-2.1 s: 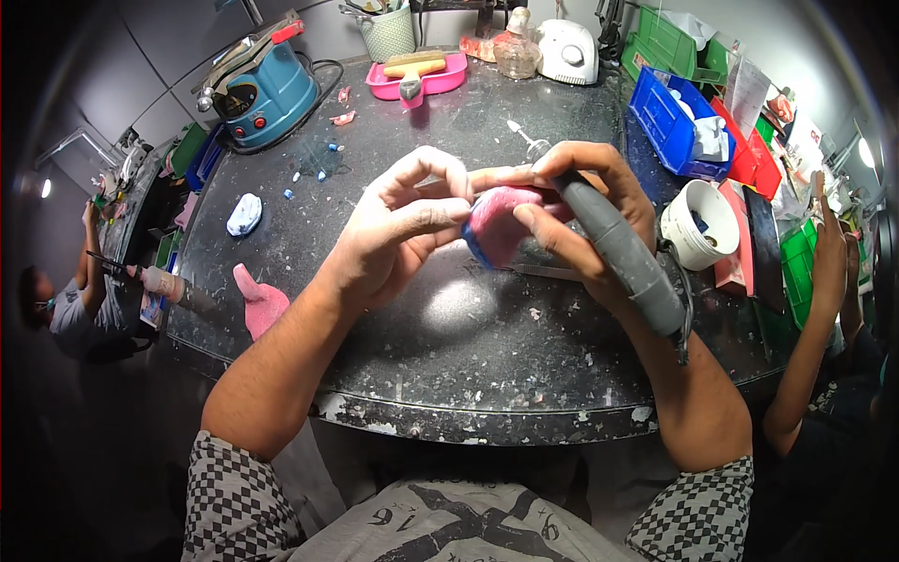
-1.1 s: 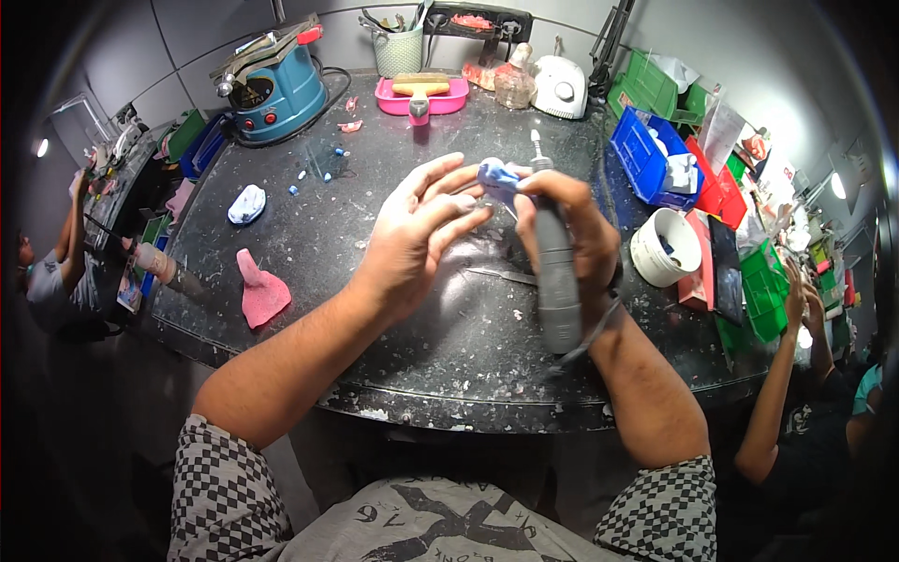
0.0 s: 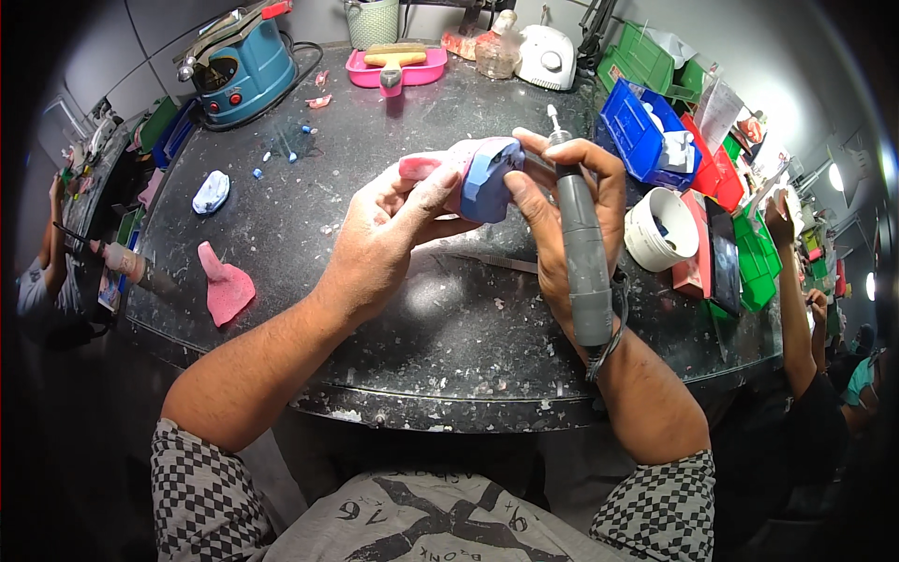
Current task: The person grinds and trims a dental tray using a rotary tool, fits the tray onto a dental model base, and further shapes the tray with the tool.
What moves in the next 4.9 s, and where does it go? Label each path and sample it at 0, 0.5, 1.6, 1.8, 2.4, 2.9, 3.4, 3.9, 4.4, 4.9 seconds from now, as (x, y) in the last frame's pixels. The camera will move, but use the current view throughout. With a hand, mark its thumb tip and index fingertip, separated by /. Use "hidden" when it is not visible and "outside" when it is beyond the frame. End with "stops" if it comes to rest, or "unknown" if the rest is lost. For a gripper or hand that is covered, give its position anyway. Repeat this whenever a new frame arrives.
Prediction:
gray rotary tool: (584, 249) (577, 247) (564, 246) (552, 255) (560, 242) (569, 228) (591, 224) (573, 230) (560, 244) (557, 209)
pink perforated dental tray: (449, 174) (456, 176) (435, 189) (433, 192) (434, 193) (453, 183) (467, 171) (452, 173) (449, 176) (434, 136)
blue dental model base: (489, 180) (492, 171) (457, 197) (455, 203) (455, 198) (469, 195) (479, 205) (471, 204) (465, 185) (505, 181)
left hand: (446, 177)/(464, 166) (450, 178)/(469, 161) (415, 152)/(441, 173) (423, 153)/(445, 178) (419, 152)/(443, 174) (442, 139)/(466, 183) (454, 159)/(449, 201) (425, 137)/(438, 157) (416, 149)/(446, 147) (410, 152)/(436, 151)
right hand: (510, 190)/(560, 143) (483, 220)/(545, 148) (469, 242)/(501, 170) (462, 245)/(494, 175) (468, 236)/(500, 167) (480, 214)/(507, 166) (511, 188)/(505, 162) (489, 215)/(511, 156) (470, 225)/(509, 156) (509, 191)/(534, 152)

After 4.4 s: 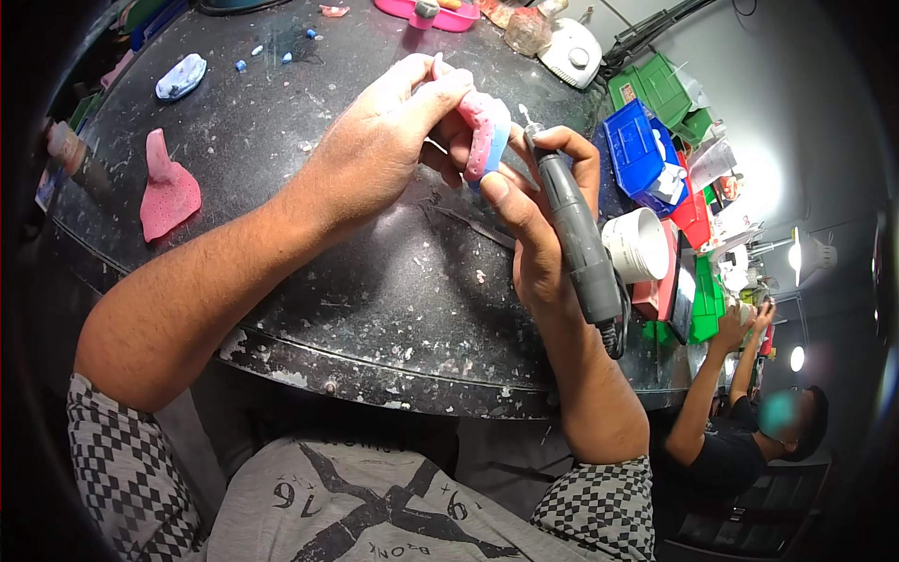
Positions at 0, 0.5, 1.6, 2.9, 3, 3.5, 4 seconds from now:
gray rotary tool: (577, 236) (555, 198) (635, 216) (633, 224) stops
pink perforated dental tray: (479, 129) (470, 82) (471, 108) (476, 110) stops
blue dental model base: (496, 145) (515, 154) (529, 169) stops
left hand: (456, 88)/(480, 98) (441, 89)/(462, 98) (431, 107)/(448, 123) (436, 106)/(450, 129) (441, 108)/(457, 130) stops
right hand: (492, 189)/(546, 132) (515, 165)/(550, 136) (592, 155)/(575, 145) (582, 163)/(561, 141) (581, 159)/(569, 151) (578, 159)/(567, 151) (588, 164)/(566, 141)

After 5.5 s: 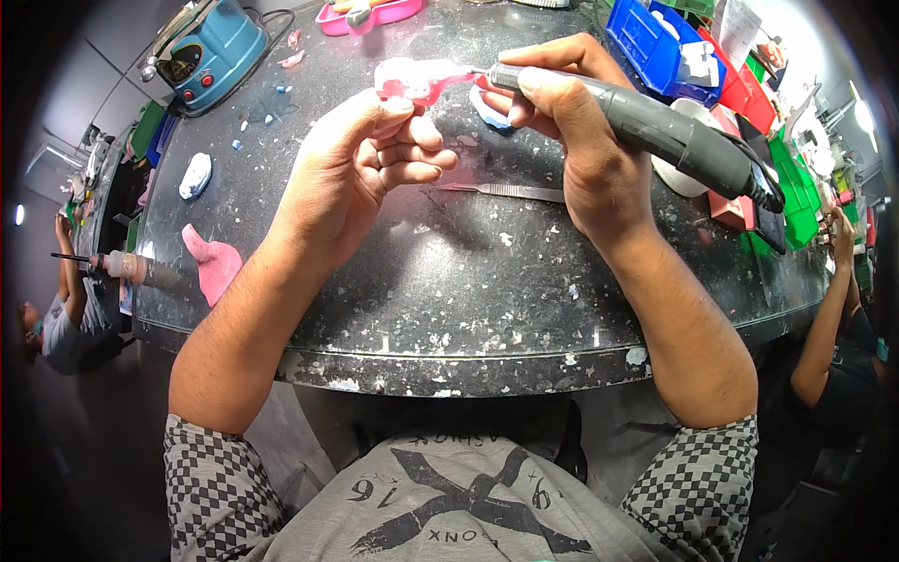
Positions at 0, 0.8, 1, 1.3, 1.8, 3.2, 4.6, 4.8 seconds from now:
gray rotary tool: (643, 124) (642, 123) (645, 123) (640, 125) (635, 125) (641, 132) (646, 103) (645, 104)
left hand: (381, 100)/(417, 113) (392, 100)/(425, 113) (392, 100)/(425, 113) (395, 102)/(421, 115) (398, 100)/(422, 114) (407, 105)/(426, 114) (375, 95)/(405, 103) (377, 96)/(404, 104)
right hand: (528, 78)/(516, 76) (528, 81)/(514, 75) (525, 80)/(517, 71) (523, 83)/(513, 74) (521, 88)/(505, 72) (526, 89)/(509, 73) (562, 64)/(529, 55) (557, 66)/(526, 55)

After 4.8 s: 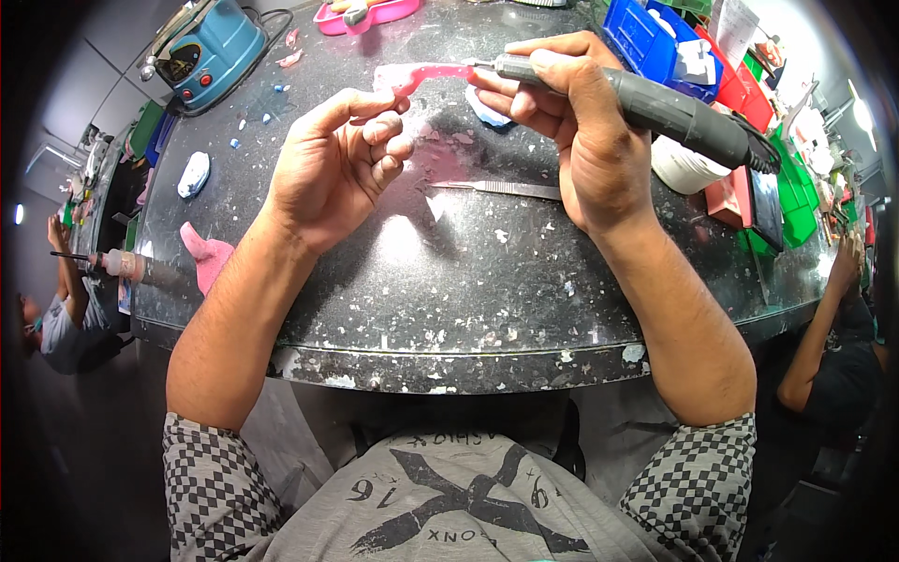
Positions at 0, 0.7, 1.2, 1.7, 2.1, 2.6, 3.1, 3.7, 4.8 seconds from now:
gray rotary tool: (641, 100) (638, 116) (627, 127) (615, 142) (606, 137) (620, 128) (612, 148) (596, 162) (569, 147)
pink perforated dental tray: (416, 76) (416, 77) (413, 75) (411, 72) (404, 59) (449, 49) (420, 87) (398, 144) (411, 169)
left hand: (372, 94)/(400, 102) (376, 94)/(404, 108) (373, 95)/(409, 107) (390, 93)/(422, 105) (398, 95)/(415, 95) (392, 91)/(416, 65) (346, 82)/(395, 70) (360, 90)/(410, 92) (411, 123)/(432, 127)
right hand: (552, 63)/(521, 52) (530, 65)/(519, 61) (511, 82)/(506, 68) (501, 100)/(483, 67) (508, 93)/(485, 63) (493, 78)/(518, 33) (505, 114)/(496, 63) (481, 154)/(465, 112) (470, 155)/(449, 121)

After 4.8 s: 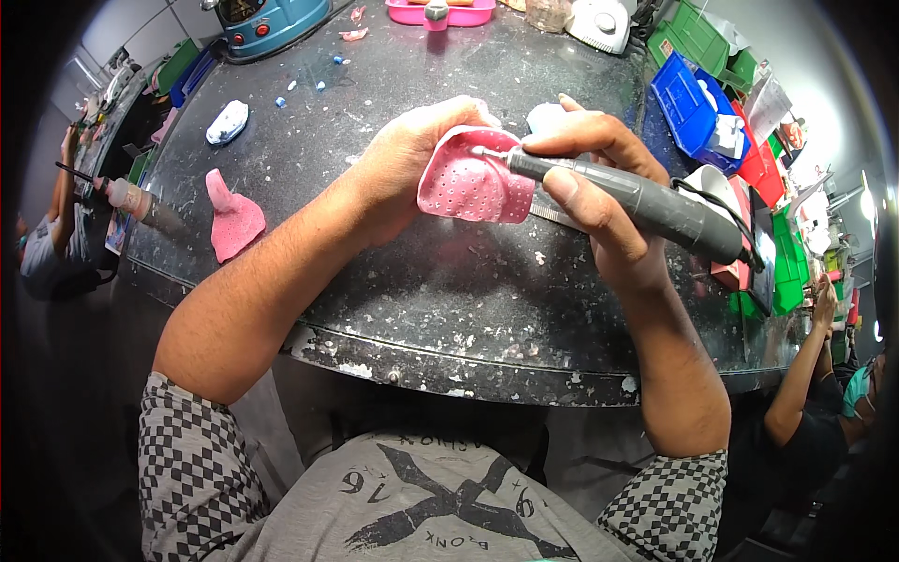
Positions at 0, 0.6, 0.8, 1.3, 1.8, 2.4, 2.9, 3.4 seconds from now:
gray rotary tool: (635, 198) (623, 212) (623, 207) (626, 206) (643, 204) (631, 201) (630, 200) (629, 191)
left hand: (487, 133)/(501, 142) (485, 144)/(489, 151) (482, 146)/(486, 156) (475, 118)/(490, 152) (481, 115)/(496, 137) unknown
right hand: (553, 183)/(536, 146) (532, 196)/(526, 156) (530, 191)/(523, 159) (535, 188)/(522, 157) (566, 175)/(551, 143) (549, 181)/(533, 149) (547, 185)/(529, 148) (549, 176)/(533, 150)

